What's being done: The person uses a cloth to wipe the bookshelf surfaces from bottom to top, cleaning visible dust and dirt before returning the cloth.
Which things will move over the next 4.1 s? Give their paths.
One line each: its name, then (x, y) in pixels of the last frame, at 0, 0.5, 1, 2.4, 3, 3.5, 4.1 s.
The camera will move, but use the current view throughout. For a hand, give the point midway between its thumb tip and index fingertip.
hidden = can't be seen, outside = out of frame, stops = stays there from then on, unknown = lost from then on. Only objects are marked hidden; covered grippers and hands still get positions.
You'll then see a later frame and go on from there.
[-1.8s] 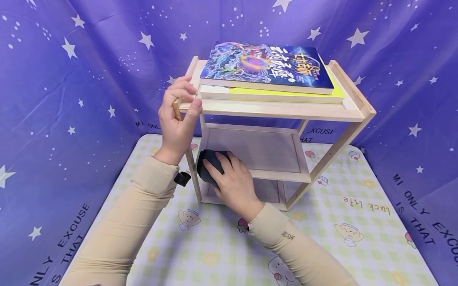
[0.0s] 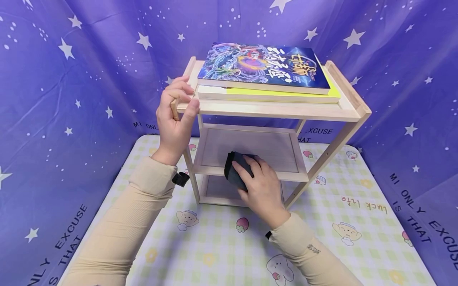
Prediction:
dark gray cleaning cloth: (240, 169) (249, 171) (259, 171) (281, 172) (282, 174) (284, 173) (288, 165)
left hand: (197, 99) (198, 99) (197, 99) (197, 100) (198, 99) (186, 88) (189, 74)
right hand: (242, 174) (251, 175) (261, 175) (285, 175) (287, 177) (287, 176) (291, 166)

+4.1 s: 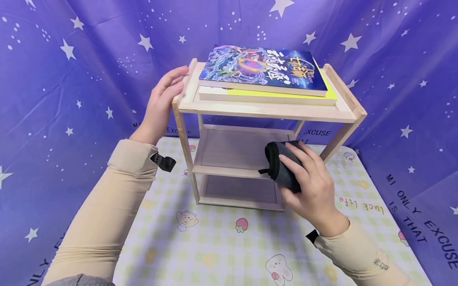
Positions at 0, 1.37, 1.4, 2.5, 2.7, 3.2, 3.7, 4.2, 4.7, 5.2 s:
dark gray cleaning cloth: (286, 164) (300, 111) (299, 111) (251, 107) (241, 106) (221, 104) (209, 102) (211, 103) (227, 105) (246, 107)
right hand: (289, 166) (294, 115) (294, 115) (245, 110) (234, 109) (210, 107) (198, 106) (204, 108) (222, 109) (244, 110)

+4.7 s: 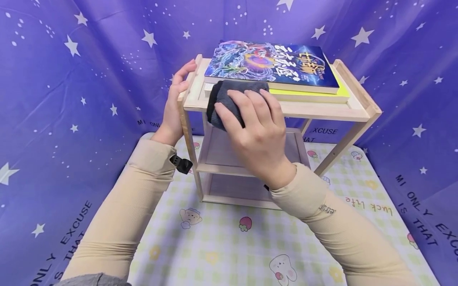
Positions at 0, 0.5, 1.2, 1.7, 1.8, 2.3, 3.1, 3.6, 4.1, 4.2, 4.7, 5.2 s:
dark gray cleaning cloth: (234, 103) (253, 105) (281, 107) (304, 109) (308, 109) (329, 111) (339, 112) (353, 128) (380, 145) (380, 141) (371, 135) (362, 134)
right hand: (228, 107) (251, 108) (278, 109) (302, 109) (307, 109) (329, 110) (338, 107) (351, 126) (389, 138) (390, 135) (387, 114) (373, 110)

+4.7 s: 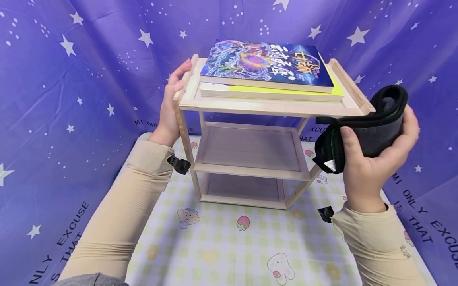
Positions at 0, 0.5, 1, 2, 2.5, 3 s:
dark gray cleaning cloth: (365, 133) (356, 132) (355, 133) (336, 152) (327, 160) (323, 163)
right hand: (381, 113) (367, 109) (360, 113) (345, 134) (337, 145) (331, 151)

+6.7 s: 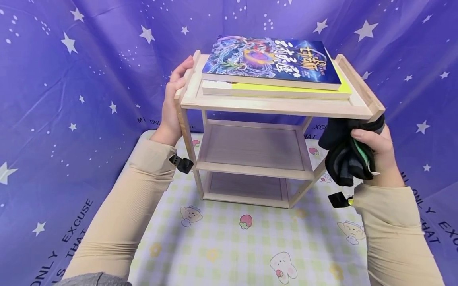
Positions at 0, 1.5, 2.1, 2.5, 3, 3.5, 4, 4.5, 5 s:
dark gray cleaning cloth: (351, 149) (325, 167) (320, 173) (315, 178) (310, 189) (308, 185) (307, 185) (306, 191) (307, 196)
right hand: (358, 118) (337, 150) (330, 159) (327, 164) (322, 174) (320, 173) (317, 173) (312, 178) (309, 181)

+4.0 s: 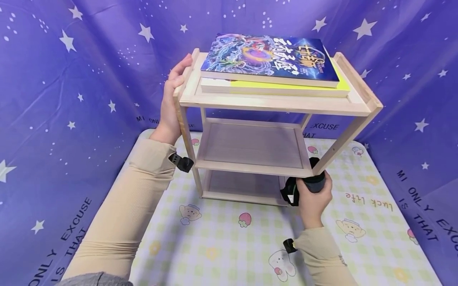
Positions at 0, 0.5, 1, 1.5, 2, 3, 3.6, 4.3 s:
dark gray cleaning cloth: (306, 184) (305, 189) (306, 194) (306, 194) (303, 192) (298, 190) (293, 197) (289, 201)
right hand: (316, 171) (310, 176) (307, 179) (308, 183) (307, 177) (310, 178) (304, 186) (300, 193)

